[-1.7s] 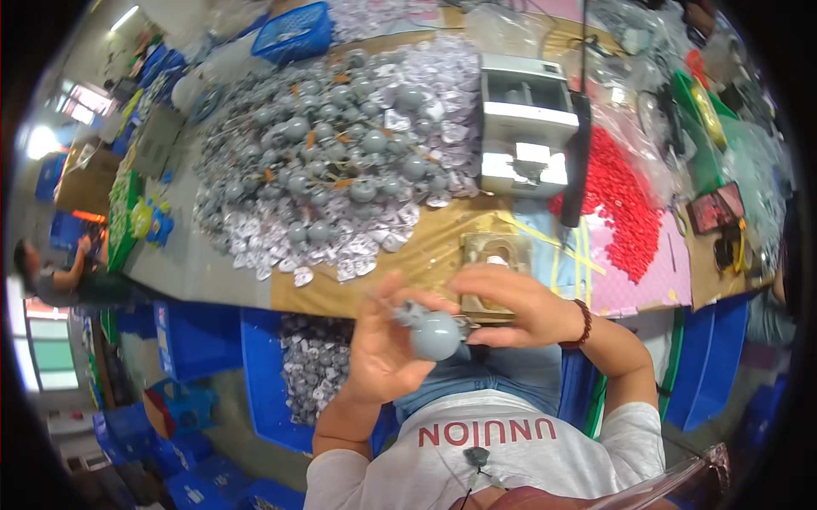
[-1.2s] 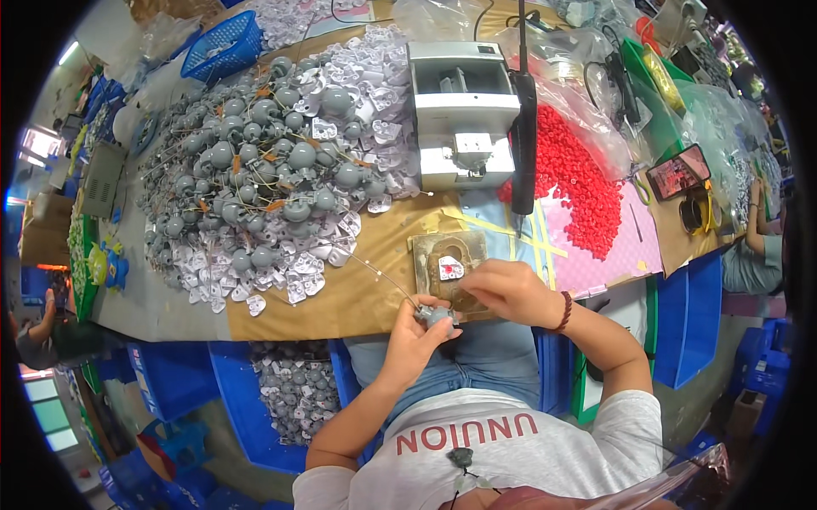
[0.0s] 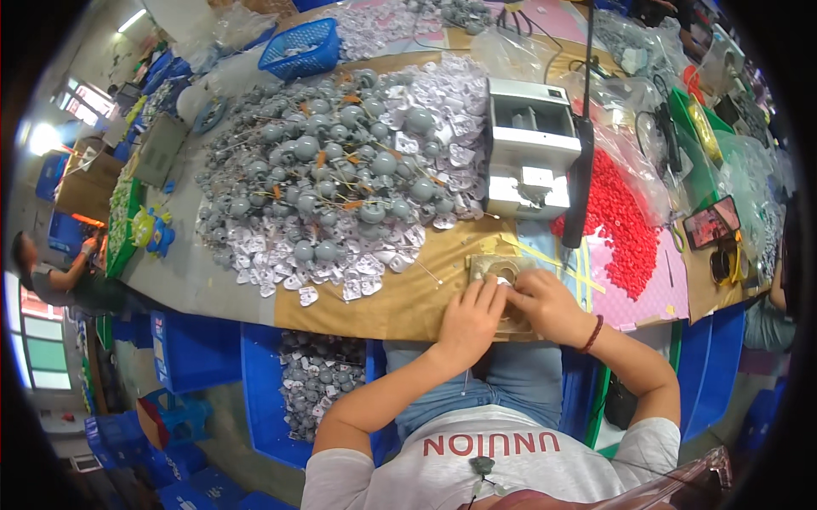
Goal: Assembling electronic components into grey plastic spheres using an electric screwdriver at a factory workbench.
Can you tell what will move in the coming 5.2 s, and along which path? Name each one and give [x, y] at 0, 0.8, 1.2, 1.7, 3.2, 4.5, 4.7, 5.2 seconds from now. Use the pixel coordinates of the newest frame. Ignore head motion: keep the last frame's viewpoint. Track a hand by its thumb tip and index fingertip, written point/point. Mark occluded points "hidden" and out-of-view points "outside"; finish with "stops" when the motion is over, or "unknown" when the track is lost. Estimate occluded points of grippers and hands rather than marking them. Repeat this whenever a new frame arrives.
black electric screwdriver: [578, 182] [578, 182] [578, 182] [578, 182] [564, 186] [548, 268] [550, 245] [576, 181]
grey plastic sphere with wires: hidden [541, 272] [527, 276] [503, 276] hidden hidden hidden [505, 281]
left hand: [490, 312]/[500, 284] [476, 311]/[498, 290] [478, 310]/[497, 290] [487, 306]/[494, 289] [496, 296]/[499, 276] stops
right hand: [522, 308]/[510, 290] [540, 270]/[538, 268] [526, 285]/[518, 271] [500, 289]/[512, 266] [519, 214]/[531, 165] [492, 294]/[499, 264] [504, 275]/[513, 254] [540, 254]/[545, 233]

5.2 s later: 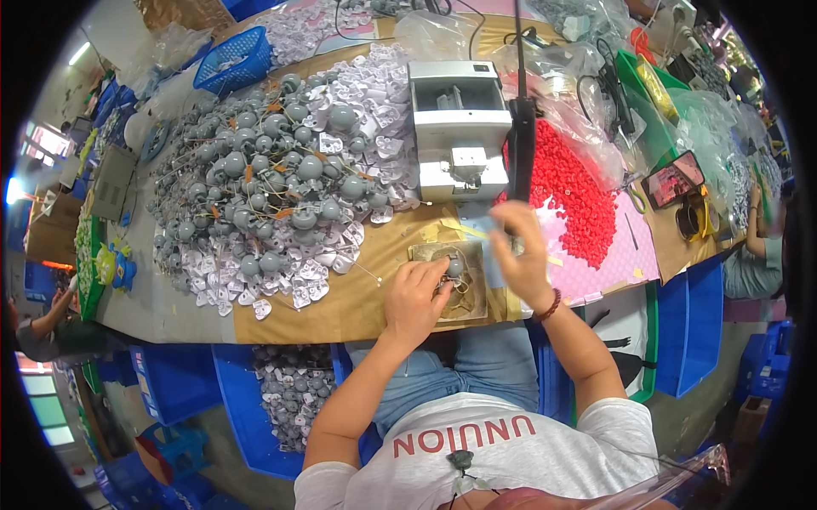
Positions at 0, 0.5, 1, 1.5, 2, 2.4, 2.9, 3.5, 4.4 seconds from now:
grey plastic sphere with wires: hidden hidden hidden hidden hidden hidden hidden [350, 198] [429, 325]
small white plastic plate: [262, 309] [262, 309] [262, 309] [266, 305] [408, 312] [454, 269] [447, 276] stops
left hand: [447, 287]/[445, 263] [448, 284]/[447, 261] [311, 372]/[312, 361] [275, 319]/[269, 305] [405, 325]/[401, 307] [452, 287]/[453, 266] [432, 286]/[427, 266] [324, 208]/[330, 191] [448, 332]/[436, 297]
right hand: [486, 235]/[489, 213] [451, 226]/[452, 228] [554, 205]/[552, 201] [563, 200]/[560, 193] [558, 200]/[554, 189] [472, 274]/[476, 266] [454, 288]/[453, 280] [476, 259]/[474, 241] [472, 285]/[460, 278]

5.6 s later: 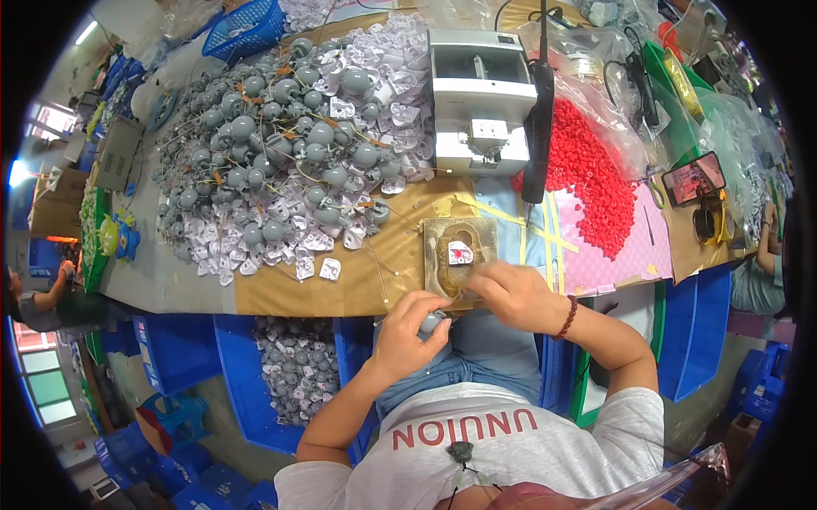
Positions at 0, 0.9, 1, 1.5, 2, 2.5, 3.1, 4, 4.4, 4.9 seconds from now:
black electric screwdriver: [539, 134] [539, 134] [539, 134] [539, 134] [539, 134] [539, 134] [539, 134] [540, 134] [608, 103] [510, 98]
grey plastic sphere with wires: [431, 324] [443, 306] [443, 306] [461, 268] [478, 231] [477, 232] [459, 247] [465, 241] stops
left hand: [445, 325]/[444, 304] [452, 308]/[453, 291] [452, 308]/[453, 290] [449, 285]/[461, 256] [447, 283]/[459, 256] [450, 281]/[456, 258] [442, 281]/[451, 262] [458, 262]/[457, 239] stops
right hand: [481, 295]/[470, 289] [477, 277]/[463, 257] [477, 277]/[463, 257] [500, 267]/[489, 250] [481, 248]/[473, 221] [479, 243]/[472, 224] [456, 259]/[467, 236] [534, 139]/[548, 123] [539, 109]/[569, 63] [464, 114]/[481, 94]

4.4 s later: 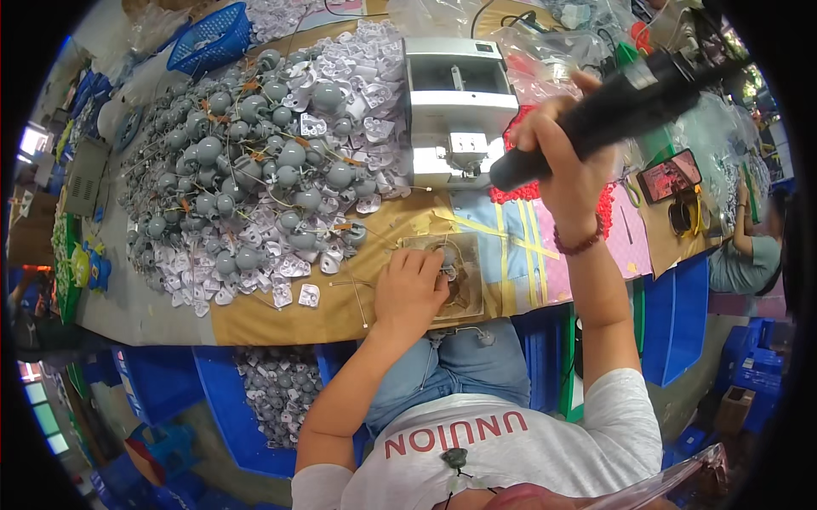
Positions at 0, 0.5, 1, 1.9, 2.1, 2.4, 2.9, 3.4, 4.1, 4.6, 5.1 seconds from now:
black electric screwdriver: [600, 117] [496, 111] [516, 199] [522, 248] [523, 222] [543, 151] [521, 144] stops
grey plastic sphere with wires: [448, 259] [449, 256] hidden hidden [446, 256] [449, 257] [448, 265] [449, 294] hidden hidden hidden
small white plastic plate: [309, 295] [309, 295] [309, 295] [309, 295] [309, 295] [309, 295] [309, 295] [309, 295] [305, 298] [440, 296] [437, 271]
left hand: [440, 280]/[439, 255] [442, 280]/[438, 256] [442, 280]/[440, 254] [440, 280]/[439, 255] [441, 279]/[436, 255] [443, 280]/[437, 255] [440, 284]/[437, 255] [439, 323]/[439, 294] [307, 310]/[301, 295] [425, 311]/[425, 292] [431, 340]/[433, 321]
right hand: [528, 124]/[560, 75] [449, 130]/[465, 107] [449, 234]/[465, 216] [450, 259]/[440, 264] [459, 243]/[460, 231] [526, 153]/[535, 145] [443, 242]/[440, 234] [462, 230]/[450, 228] [543, 227]/[540, 221] [519, 234]/[520, 229] [452, 283]/[446, 275]

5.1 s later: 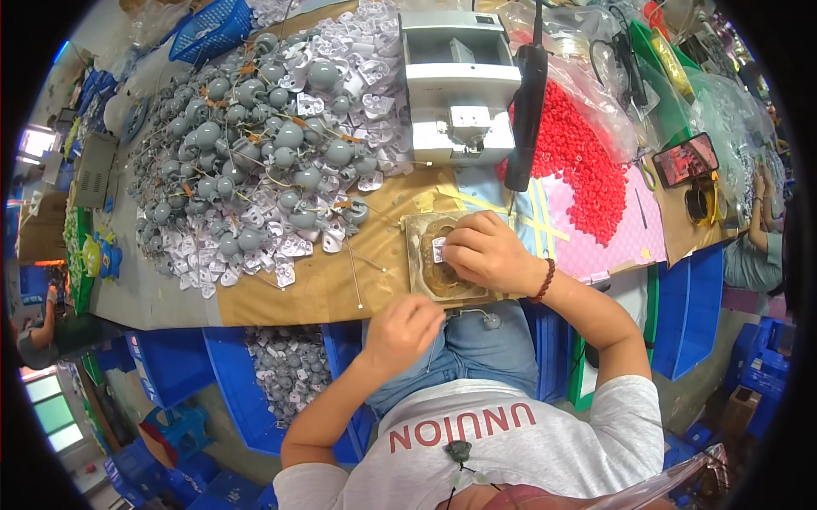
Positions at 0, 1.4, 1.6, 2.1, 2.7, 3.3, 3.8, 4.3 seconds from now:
black electric screwdriver: [526, 120] [526, 120] [526, 120] [526, 120] [526, 120] [526, 120] [526, 120] [624, 123]
grey plastic sphere with wires: [492, 321] [435, 301] [436, 299] [461, 263] [491, 217] [453, 236] stops
left hand: [435, 321]/[437, 301] [447, 313]/[432, 282] [442, 311]/[433, 279] [436, 282]/[448, 250] [434, 281]/[448, 253] [437, 276]/[443, 259] [444, 259]/[444, 235] [445, 260]/[444, 235]
right hand: [457, 262]/[450, 254] [458, 266]/[449, 253] [465, 273]/[447, 254] [507, 251]/[494, 232] [487, 234]/[486, 205] [455, 252]/[450, 220] [488, 192]/[499, 153] [547, 118]/[599, 80]

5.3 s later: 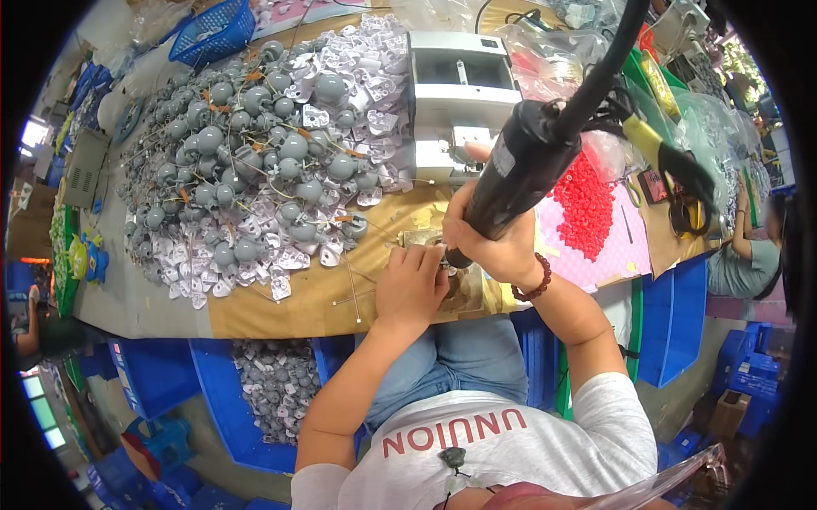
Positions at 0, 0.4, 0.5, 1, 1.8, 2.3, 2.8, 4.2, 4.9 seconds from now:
black electric screwdriver: [511, 178] [512, 215] [514, 218] [510, 227] [521, 140] stops
grey plastic sphere with wires: hidden hidden hidden hidden [448, 262] [455, 315] hidden hidden hidden
grey plastic sphere with wires: hidden hidden hidden hidden [354, 228] [354, 228] [354, 228] [354, 218] [377, 278]
small white plastic plate: hidden hidden hidden hidden [281, 288] [281, 288] [281, 288] [441, 263] [447, 267]
tiny red plastic piece: hidden hidden hidden hidden hidden hidden [500, 234] [445, 264] [445, 267]
left hand: [439, 275]/[439, 251] [440, 272]/[436, 260] [441, 272]/[436, 261] [441, 274]/[435, 255] [439, 279]/[438, 254] [438, 337]/[441, 314] [281, 320]/[270, 323] [370, 245]/[363, 216] [350, 282]/[349, 262]
right hand: [442, 226]/[456, 208] [442, 250]/[459, 181] [443, 254]/[459, 188] [443, 264]/[451, 203] [452, 249]/[452, 231] [461, 237]/[448, 230] [505, 237]/[498, 235] [452, 271]/[453, 265] [458, 267]/[453, 235]

